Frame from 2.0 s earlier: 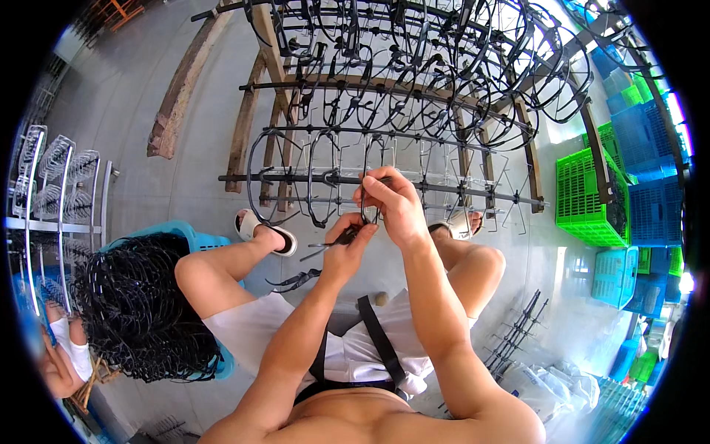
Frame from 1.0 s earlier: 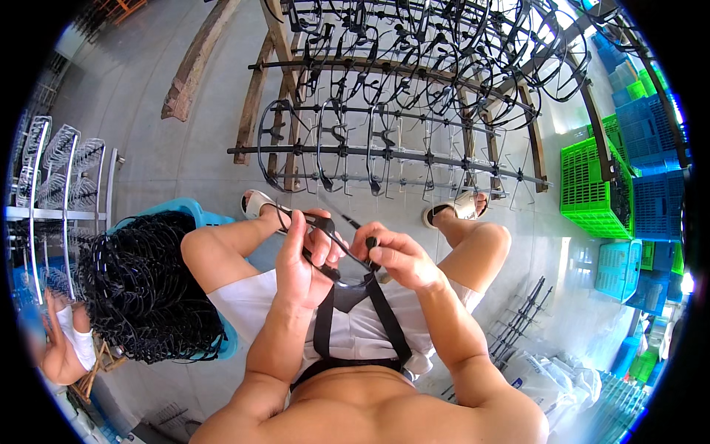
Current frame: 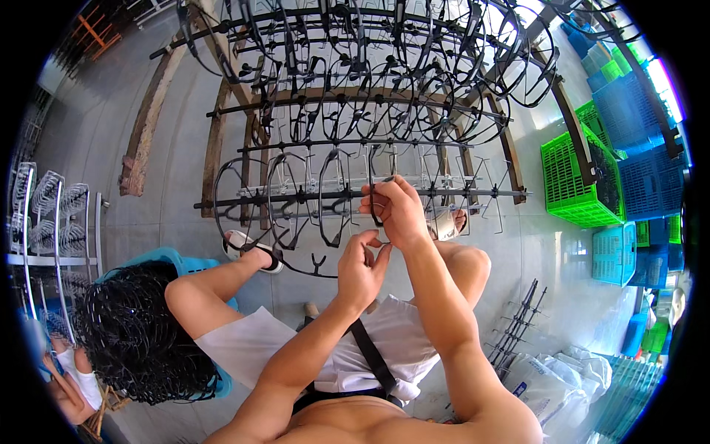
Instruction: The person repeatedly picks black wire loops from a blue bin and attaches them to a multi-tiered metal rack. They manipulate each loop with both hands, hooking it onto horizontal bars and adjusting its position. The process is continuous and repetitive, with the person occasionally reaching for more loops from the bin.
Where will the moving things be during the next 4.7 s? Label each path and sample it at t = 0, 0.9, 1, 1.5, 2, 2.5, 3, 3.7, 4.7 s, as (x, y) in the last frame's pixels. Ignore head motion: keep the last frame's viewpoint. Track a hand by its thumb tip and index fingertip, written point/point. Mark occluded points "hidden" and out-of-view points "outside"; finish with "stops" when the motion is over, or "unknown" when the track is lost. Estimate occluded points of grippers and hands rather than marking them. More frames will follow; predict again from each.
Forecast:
black plastic loop frame: (302, 262) (309, 253) (310, 254) (315, 256) (377, 324) (417, 198) (422, 192) (425, 192) hidden
left hand: (387, 249)/(379, 237) (383, 242)/(384, 237) (384, 240)/(383, 237) (380, 234)/(385, 232) (321, 248)/(357, 253) (424, 246)/(418, 233) (427, 240)/(425, 235) (426, 232)/(423, 224) (167, 335)/(156, 332)
right hand: (382, 181)/(380, 184) (387, 198)/(382, 197) (389, 197)/(382, 195) (388, 193)/(382, 191) (421, 347)/(401, 339) (417, 170)/(411, 172) (425, 174)/(420, 175) (427, 187)/(423, 190) (299, 266)/(292, 245)

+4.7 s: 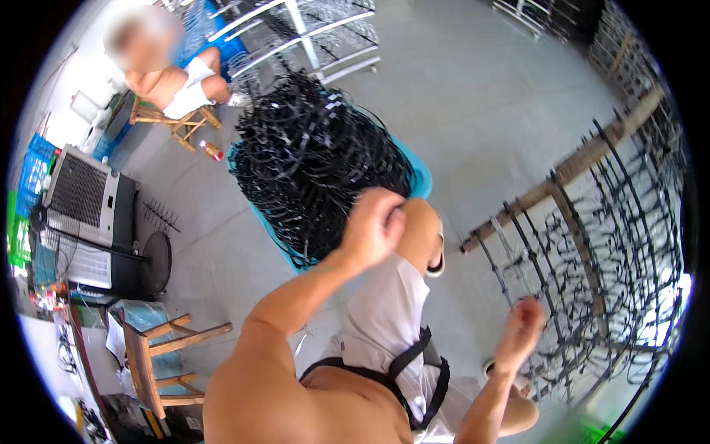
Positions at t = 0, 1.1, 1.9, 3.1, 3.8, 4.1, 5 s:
bunch of black loop frames: hidden (332, 175) (441, 222) (437, 251) (515, 366) (495, 380) (516, 385)
black plastic loop frame: hidden hidden hidden hidden (577, 426) (588, 437) (580, 384)
left hand: (397, 220)/(399, 208) (284, 153)/(275, 127) (350, 311)/(359, 301) (464, 291)/(468, 244) (495, 415)/(534, 401) (503, 411)/(520, 405) (537, 400)/(542, 395)
right hand: (514, 314)/(526, 303) (331, 180)/(331, 167) (467, 240)/(452, 218) (484, 297)/(479, 290) (551, 439)/(552, 429) outside (579, 377)/(577, 374)

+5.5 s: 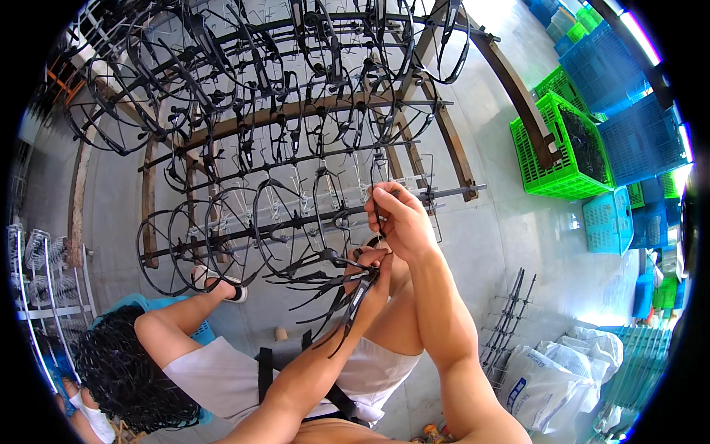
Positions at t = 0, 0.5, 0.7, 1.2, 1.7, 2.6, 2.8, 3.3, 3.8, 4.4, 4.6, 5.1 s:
bunch of black loop frames: (338, 291) (343, 285) (339, 285) (342, 298) (319, 328) (313, 315) (321, 327) (322, 319) (360, 318) (377, 279) stops
black plastic loop frame: hidden hidden hidden hidden hidden (400, 398) (359, 404) (384, 368) (435, 195) (421, 202) (420, 192) (415, 196)
left hand: (390, 258)/(387, 254) (393, 250)/(383, 235) (392, 250)/(386, 245) (403, 269)/(380, 248) (333, 327)/(359, 309) (370, 328)/(363, 322) (379, 341)/(377, 336) (380, 324)/(383, 320) (424, 312)/(431, 304) (430, 250)/(426, 248) (428, 253)/(425, 251) (428, 251)/(422, 243)
right hand: (379, 190)/(375, 190) (382, 202)/(377, 202) (381, 204)/(377, 205) (398, 199)/(394, 191) (378, 352)/(368, 324) (442, 364)/(409, 356) (400, 424)/(367, 403) (442, 400)/(434, 393) (453, 159)/(437, 168) (423, 167)/(414, 178) (429, 157)/(419, 172) (404, 171)/(400, 173)

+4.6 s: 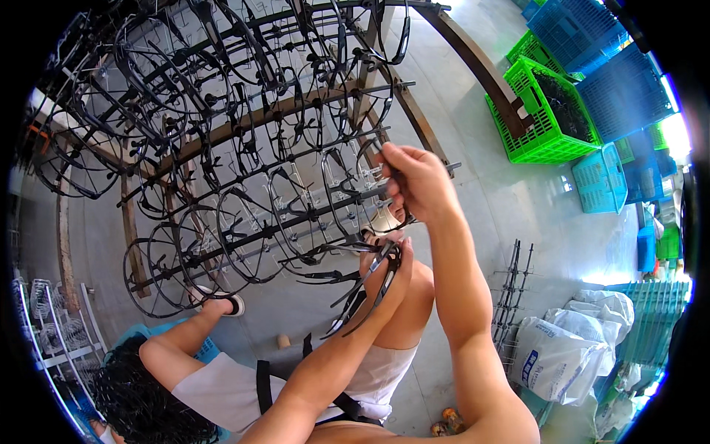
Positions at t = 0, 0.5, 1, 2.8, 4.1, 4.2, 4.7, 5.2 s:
bunch of black loop frames: (355, 277) (357, 275) (362, 276) (309, 360) (146, 380) (165, 402) (204, 407) (354, 307)
black plastic loop frame: (384, 183) (382, 187) (386, 182) (404, 195) hidden hidden hidden hidden
black plastic loop frame: hidden hidden hidden hidden hidden hidden (392, 266) (409, 173)
left hand: (407, 243)/(403, 241) (407, 241)/(400, 233) (411, 237)/(404, 238) (363, 379)/(360, 346) (159, 407)/(161, 383) (152, 408)/(150, 373) (223, 376)/(230, 365) (394, 257)/(394, 232)
right hand: (388, 145)/(381, 163) (368, 164)/(366, 166) (378, 173)/(373, 166) (411, 248)/(415, 238) (147, 372)/(148, 373) (159, 381)/(160, 383) (431, 309)/(413, 299) (442, 160)/(433, 168)

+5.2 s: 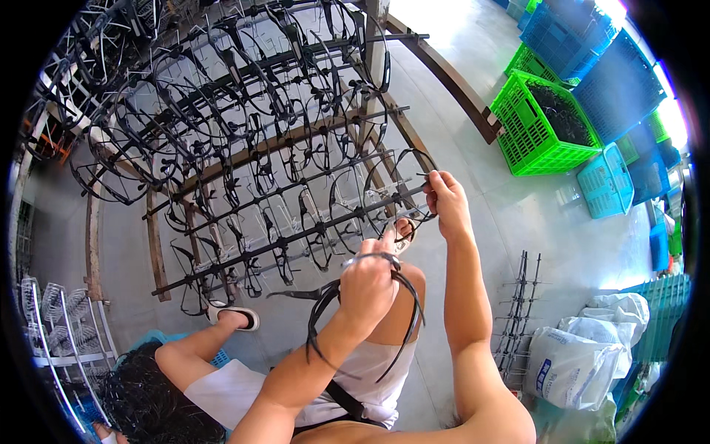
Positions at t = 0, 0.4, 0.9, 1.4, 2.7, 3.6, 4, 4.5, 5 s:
bunch of black loop frames: (357, 305) (359, 292) (357, 283) (355, 281) (322, 318) (325, 318) (326, 317) (322, 303) (324, 299)
left hand: (393, 259)/(391, 237) (391, 245)/(388, 242) (389, 230)/(385, 227) (390, 234)/(386, 230) (349, 261)/(345, 255) (349, 263)/(346, 259) (350, 262)/(347, 258) (341, 241)/(340, 238) (345, 237)/(343, 234)
right hand: (434, 172)/(426, 180) (425, 171)/(417, 177) (436, 206)/(426, 194) (434, 204)/(431, 194) (414, 192)/(405, 197) (387, 184)/(375, 188) (387, 183)/(374, 186) (398, 218)/(388, 211) (389, 231)/(387, 220)

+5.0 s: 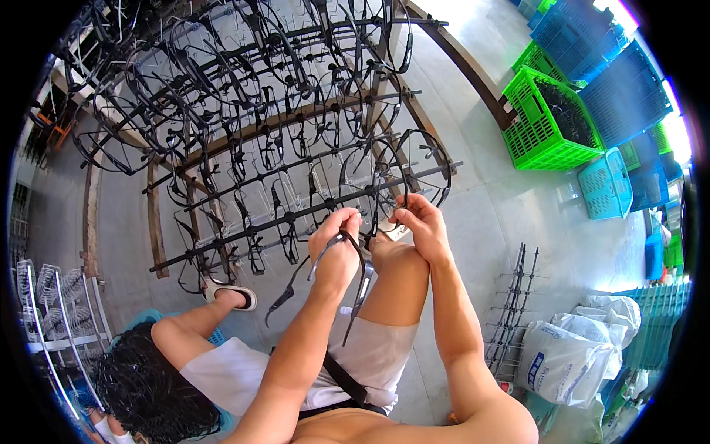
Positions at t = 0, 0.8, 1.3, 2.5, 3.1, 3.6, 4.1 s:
bunch of black loop frames: (331, 277) (305, 295) hidden hidden hidden hidden hidden
black plastic loop frame: hidden hidden (341, 313) (330, 202) (330, 202) (323, 203) (323, 203)
black plastic loop frame: hidden hidden (290, 288) (284, 311) (284, 305) (254, 313) (323, 228)
left hand: (355, 215)/(353, 212) (288, 240)/(330, 240) (342, 293)/(364, 273) (316, 252)/(311, 247) (320, 247)/(313, 241) (231, 274)/(248, 260) (274, 270)/(264, 257)
right hand: (398, 211)/(396, 201) (350, 283)/(346, 259) (371, 281)/(373, 291) (356, 188)/(348, 187) (360, 227)/(363, 206) (295, 320)/(282, 314) (331, 230)/(325, 224)

